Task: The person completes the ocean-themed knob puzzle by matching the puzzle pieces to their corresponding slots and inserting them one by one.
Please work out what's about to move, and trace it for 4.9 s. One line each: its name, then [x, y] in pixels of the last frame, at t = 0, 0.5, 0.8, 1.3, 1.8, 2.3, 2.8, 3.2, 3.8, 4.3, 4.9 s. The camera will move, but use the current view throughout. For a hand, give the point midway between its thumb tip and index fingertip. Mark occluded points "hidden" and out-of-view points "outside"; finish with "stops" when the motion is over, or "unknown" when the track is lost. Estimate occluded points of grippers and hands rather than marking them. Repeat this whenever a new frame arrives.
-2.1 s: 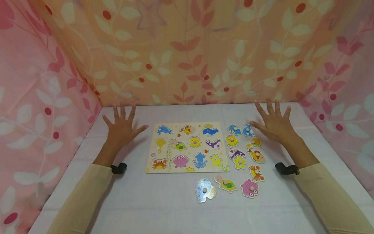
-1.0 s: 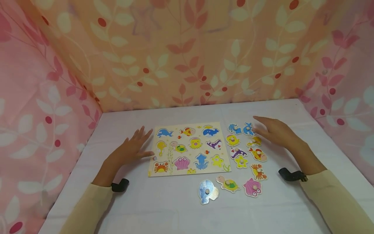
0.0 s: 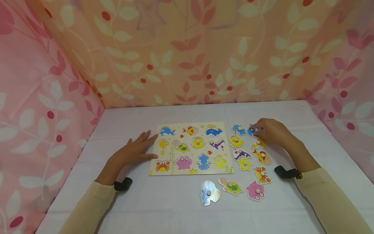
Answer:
blue dolphin puzzle piece: [253, 131] [253, 131] [253, 132] [254, 132] [252, 131] [251, 129] [244, 129] [232, 127] [209, 128] [189, 130] [174, 130]
right hand: [252, 132] [253, 132] [253, 131] [255, 131] [254, 132] [253, 131] [246, 133] [235, 129] [209, 130] [190, 132] [174, 131]

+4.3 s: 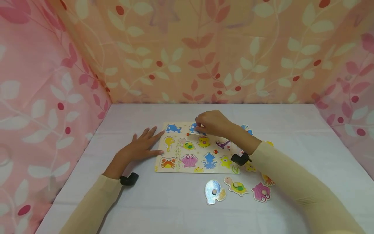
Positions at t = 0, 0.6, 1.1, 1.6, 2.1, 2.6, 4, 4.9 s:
blue dolphin puzzle piece: [197, 129] [181, 128] [174, 128] stops
right hand: [197, 130] [181, 129] [174, 128] [171, 127] stops

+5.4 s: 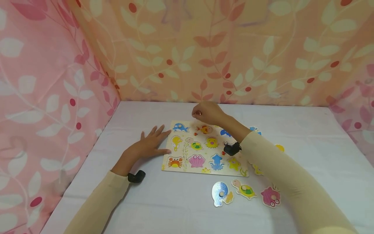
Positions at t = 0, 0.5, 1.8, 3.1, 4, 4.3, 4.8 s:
blue squid puzzle piece: [255, 130] hidden [256, 132] [256, 132] [257, 131] [255, 131] [251, 137]
right hand: [192, 117] [212, 118] [256, 131] [260, 132] [260, 131] [258, 131] [253, 137]

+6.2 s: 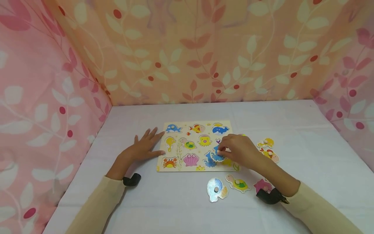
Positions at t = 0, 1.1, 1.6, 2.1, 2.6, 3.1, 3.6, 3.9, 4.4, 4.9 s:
blue squid puzzle piece: [217, 154] [211, 159] stops
right hand: [217, 155] [210, 158] [208, 159] [208, 160] [211, 159] [217, 168] [213, 183] [213, 189] stops

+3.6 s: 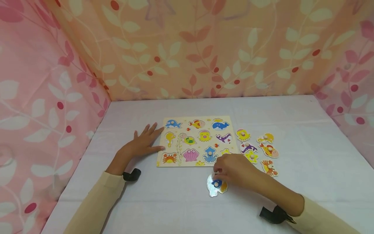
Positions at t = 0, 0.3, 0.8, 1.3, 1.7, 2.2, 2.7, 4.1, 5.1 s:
blue whale puzzle piece: [216, 185] [216, 185] [215, 185] [214, 185] [214, 183] [214, 183] [212, 183] [226, 135] [221, 125]
right hand: [213, 178] [213, 185] [215, 189] [213, 187] [212, 186] [212, 186] [212, 184] [226, 137] [221, 125]

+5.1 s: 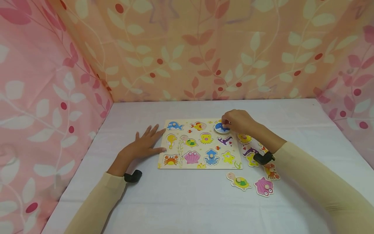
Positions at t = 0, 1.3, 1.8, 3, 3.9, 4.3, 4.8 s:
yellow octopus puzzle piece: [245, 138] [245, 138] [245, 138] [244, 137] [242, 134] [236, 135] [229, 134]
right hand: [223, 128] [220, 128] [221, 125] [242, 138] [241, 134] [234, 134] [226, 134]

